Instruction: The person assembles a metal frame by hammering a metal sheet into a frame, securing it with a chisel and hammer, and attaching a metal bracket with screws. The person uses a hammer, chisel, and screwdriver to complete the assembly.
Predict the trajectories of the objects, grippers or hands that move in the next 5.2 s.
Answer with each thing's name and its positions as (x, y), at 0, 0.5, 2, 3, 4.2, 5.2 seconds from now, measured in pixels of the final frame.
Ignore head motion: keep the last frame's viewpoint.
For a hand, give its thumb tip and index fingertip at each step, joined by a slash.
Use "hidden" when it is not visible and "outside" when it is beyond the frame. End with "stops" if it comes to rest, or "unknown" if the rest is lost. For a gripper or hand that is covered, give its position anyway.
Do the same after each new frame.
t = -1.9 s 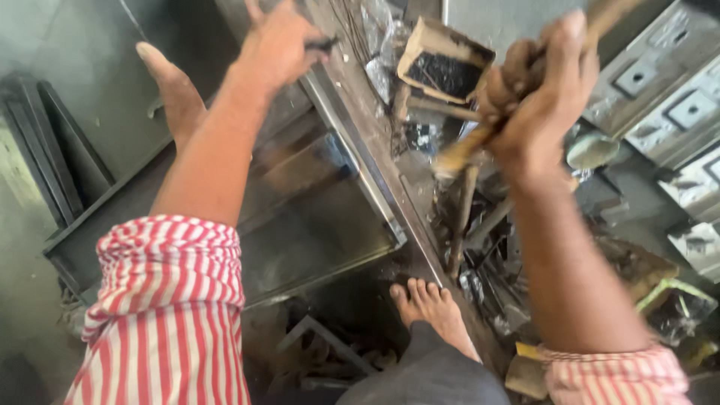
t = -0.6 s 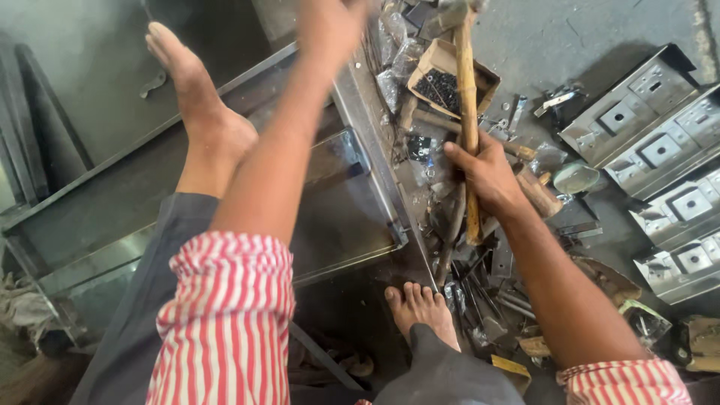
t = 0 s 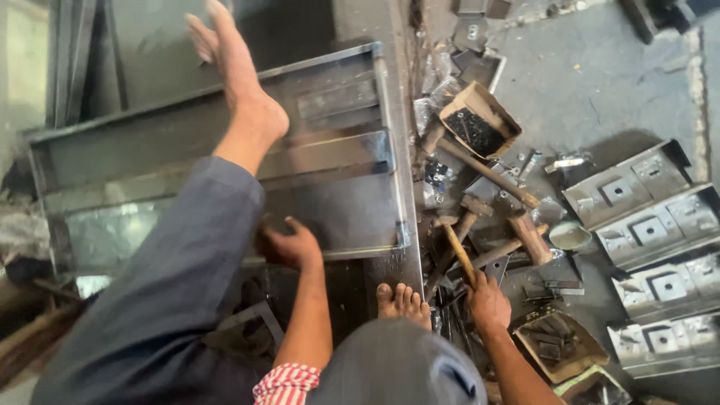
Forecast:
sheet metal shelf panel: (219, 169) (220, 191) (145, 118) (205, 82) (264, 156) (253, 158)
left hand: (286, 216)/(264, 224) (261, 248)/(261, 263) (91, 174)/(97, 193) unknown
right hand: (466, 284)/(476, 271) (496, 200)/(501, 194) (315, 134)/(321, 107) (431, 281)/(441, 269) (367, 239)/(372, 251) (492, 288)/(494, 271)

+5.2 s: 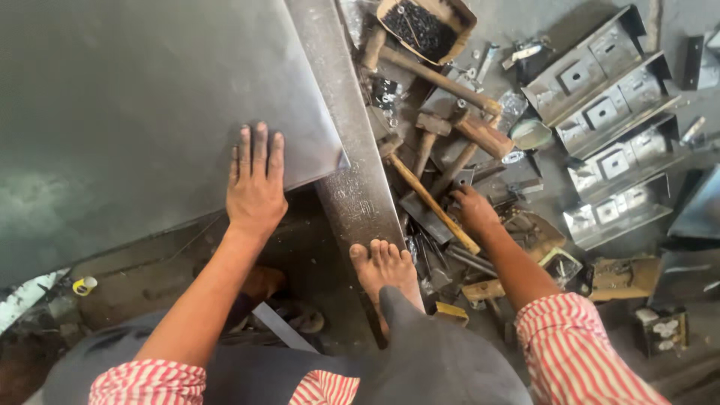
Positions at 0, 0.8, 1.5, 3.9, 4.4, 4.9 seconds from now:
sheet metal shelf panel: (135, 118) (95, 126) (84, 127) (46, 199) stops
wooden mallet: (479, 138) (479, 138) (479, 138) (372, 23) (538, 104) (383, 31)
left hand: (269, 177)/(273, 137) (263, 193)/(270, 154) outside unknown
right hand: (449, 214)/(449, 198) (360, 186)/(352, 165) (439, 176)/(449, 178) (392, 131)/(393, 131) (398, 159)/(396, 159) (362, 164)/(380, 140)

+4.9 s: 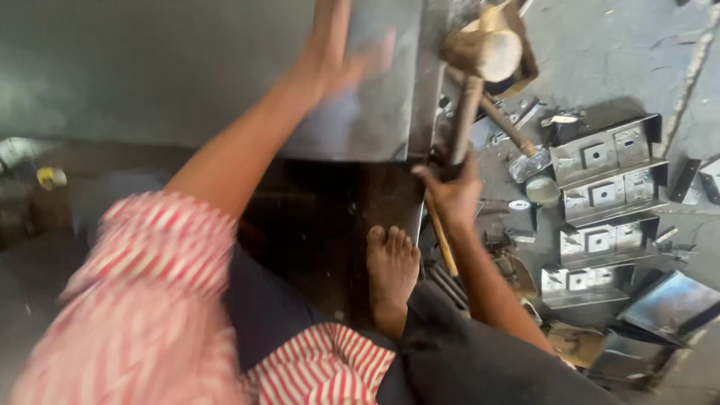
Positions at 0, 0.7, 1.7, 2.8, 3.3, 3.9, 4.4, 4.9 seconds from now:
sheet metal shelf panel: (180, 68) (231, 25) (209, 26) outside outside outside outside outside
wooden mallet: (479, 62) (479, 155) (464, 173) stops
flat metal file: hidden hidden (413, 191) (480, 15) (484, 61) outside outside (493, 39)
left hand: (388, 102)/(366, 1) (303, 204)/(349, 192) outside outside outside outside outside outside
right hand: (420, 169)/(444, 155) (467, 219)/(488, 215) (411, 223)/(426, 213) (497, 54)/(503, 26) (499, 82)/(505, 51) (491, 46)/(501, 14) (495, 56)/(501, 31) (500, 60)/(506, 25)

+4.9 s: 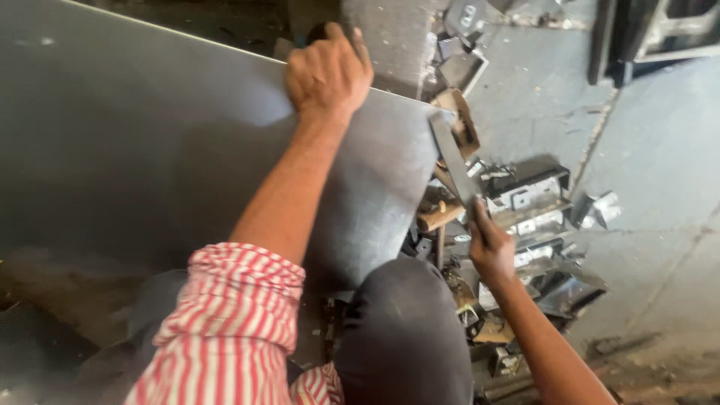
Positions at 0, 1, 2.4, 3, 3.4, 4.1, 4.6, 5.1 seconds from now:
sheet metal shelf panel: (180, 158) (178, 164) (178, 161) (184, 155) (188, 151) (189, 128) (84, 132) (145, 121)
flat metal file: (456, 169) (476, 130) (452, 149) (471, 141) (475, 110) (557, 89) (461, 227) (454, 246)
left hand: (354, 33)/(335, 50) (363, 36)/(339, 49) (372, 45)/(350, 59) (369, 40)/(347, 47) (370, 42)/(348, 48) (368, 7)/(342, 23) (192, 163)/(135, 156) (226, 210)/(228, 234)
right hand: (463, 188)/(467, 159) (522, 150)/(519, 160) (469, 184)/(472, 155) (484, 162)/(470, 171) (495, 142)/(475, 138) (570, 83)/(538, 111) (455, 270)/(452, 270) (451, 283)/(450, 282)

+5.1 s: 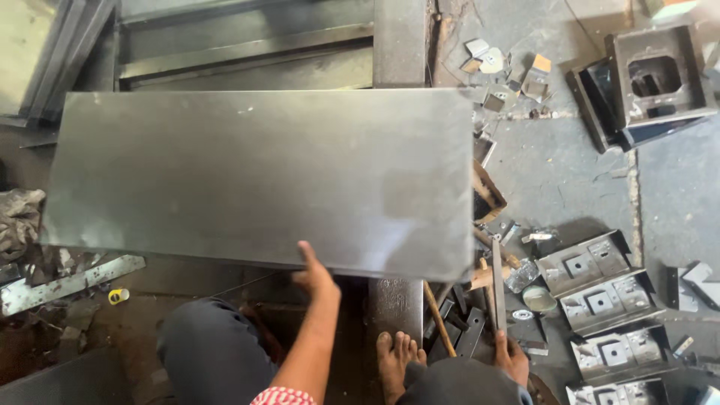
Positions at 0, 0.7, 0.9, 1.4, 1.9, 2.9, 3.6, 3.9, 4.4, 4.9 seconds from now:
sheet metal shelf panel: (264, 180) (299, 165) (314, 160) (321, 151) (330, 153) (321, 145) (324, 158) (326, 153) (328, 153) (331, 149)
flat metal file: (498, 290) (516, 272) (506, 239) (516, 203) (505, 246) (545, 212) (534, 185) (530, 206) (538, 191) (533, 192)
left hand: (303, 239)/(301, 270) (455, 225)/(458, 180) (451, 227)/(455, 186) (448, 233)/(454, 193) (451, 229)/(458, 191) (446, 231)/(457, 194) (446, 228)/(456, 192) (448, 226)/(455, 192) (448, 229)/(457, 192) (452, 220)/(460, 186)
right hand: (500, 326)/(502, 333) (491, 314)/(499, 309) (488, 298)/(509, 284) (506, 249)/(520, 235) (503, 253)/(520, 236) (553, 215)/(541, 235) (532, 221)/(536, 213) (536, 226)/(519, 230) (537, 207)/(522, 215) (536, 205)/(520, 210)

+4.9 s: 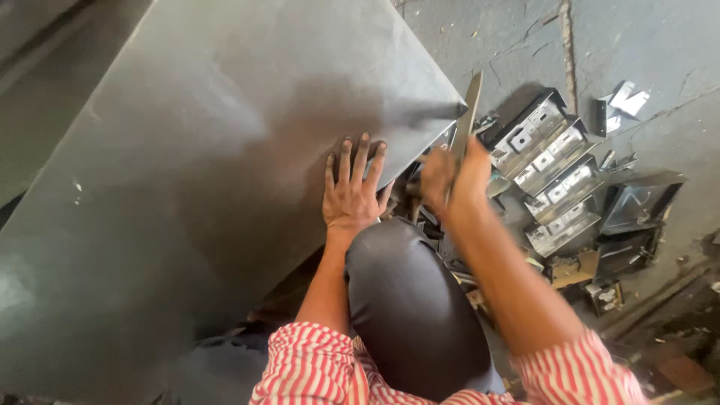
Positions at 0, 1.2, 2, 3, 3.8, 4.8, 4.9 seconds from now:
sheet metal shelf panel: (208, 180) (212, 172) (184, 239) (178, 253) (162, 243) (227, 219) (209, 223)
flat metal file: (465, 124) (497, 47) hidden hidden hidden hidden hidden
left hand: (390, 184)/(381, 146) (394, 175)/(383, 133) (359, 235)/(358, 226) outside (85, 208)/(10, 198) (423, 205)/(415, 204) (422, 204)/(410, 198)
right hand: (473, 136)/(457, 156) (492, 87)/(470, 106) (492, 120)/(480, 93) unknown

